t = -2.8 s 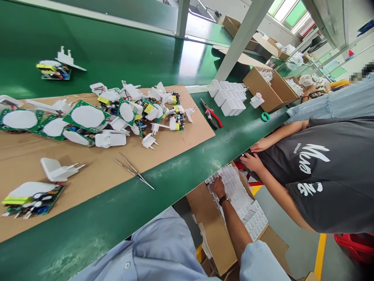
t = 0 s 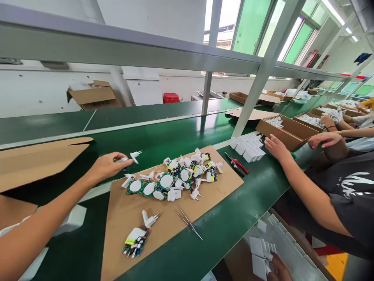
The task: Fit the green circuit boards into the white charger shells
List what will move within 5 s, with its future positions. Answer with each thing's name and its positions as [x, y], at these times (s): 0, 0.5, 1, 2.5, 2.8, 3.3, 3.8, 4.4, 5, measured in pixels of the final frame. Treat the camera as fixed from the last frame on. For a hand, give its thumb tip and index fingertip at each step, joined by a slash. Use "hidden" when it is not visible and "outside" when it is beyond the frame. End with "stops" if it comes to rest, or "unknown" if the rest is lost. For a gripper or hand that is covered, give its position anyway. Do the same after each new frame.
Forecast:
large bunch of white charger shells: [261, 256] [287, 267] [205, 224] [59, 264] [56, 269] outside [26, 273] outside outside
green circuit board with white plug: [126, 160] [208, 175] hidden hidden hidden hidden hidden hidden hidden
left hand: [134, 156]/[126, 161] [212, 195]/[213, 188] outside outside outside outside outside outside/[49, 258] outside/[64, 277]
right hand: [269, 269]/[261, 251] outside/[288, 268] [212, 243]/[200, 243] [90, 256]/[80, 252] [93, 273]/outside [53, 279]/outside [80, 243]/[76, 242] [67, 275]/[67, 268] [90, 237]/[75, 248]

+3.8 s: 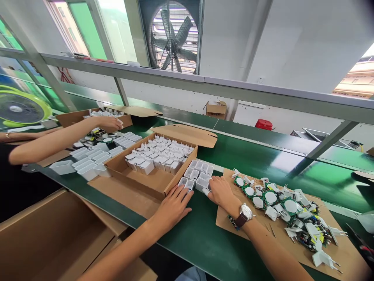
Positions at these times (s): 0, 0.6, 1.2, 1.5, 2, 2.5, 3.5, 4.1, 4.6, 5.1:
large bunch of white charger shells: [193, 186] [193, 191] [190, 190] [189, 190] [187, 190] [188, 187] [187, 190] [185, 191] [184, 194] [184, 194]
green circuit board with white plug: [235, 221] [235, 221] [235, 221] [235, 221] [235, 221] hidden hidden [237, 218] [235, 221] [240, 234]
single white charger shell: hidden hidden hidden [204, 201] [201, 205] [199, 207] [197, 206] [203, 209] [215, 236] [213, 232]
left hand: [189, 205]/[194, 193] [200, 202]/[205, 187] [204, 216]/[211, 203] [200, 208]/[201, 201] [201, 213]/[199, 207] [199, 222]/[202, 197] [190, 208]/[193, 196] [197, 214]/[201, 218] [211, 252]/[217, 223] [211, 242]/[210, 213]
right hand: [210, 191]/[209, 189] [208, 202]/[208, 199] [217, 193]/[211, 192] [210, 195]/[205, 192] [210, 192]/[205, 192] [212, 191]/[208, 191] [205, 205]/[203, 197] [249, 222]/[236, 207] [246, 230]/[235, 211] [251, 246]/[248, 219]

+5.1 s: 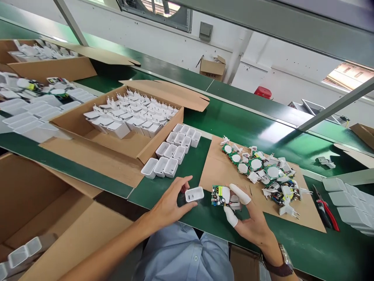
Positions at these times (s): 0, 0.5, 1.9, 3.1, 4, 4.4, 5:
green circuit board with white plug: [221, 196] [221, 196] [208, 203] [206, 199] [209, 202] [209, 209] [207, 205]
single white charger shell: [194, 194] [196, 196] [197, 201] [195, 200] [190, 200] [190, 204] [194, 203]
left hand: [192, 202]/[193, 178] [199, 205]/[201, 183] [196, 204]/[202, 187] [199, 204]/[201, 185] [200, 213]/[201, 182] [200, 220]/[199, 185] [196, 209]/[199, 183]
right hand: [230, 206]/[231, 185] [229, 207]/[232, 188] [219, 212]/[217, 190] [218, 209]/[211, 185] [220, 213]/[224, 187] [221, 219]/[224, 196] [217, 215]/[215, 194]

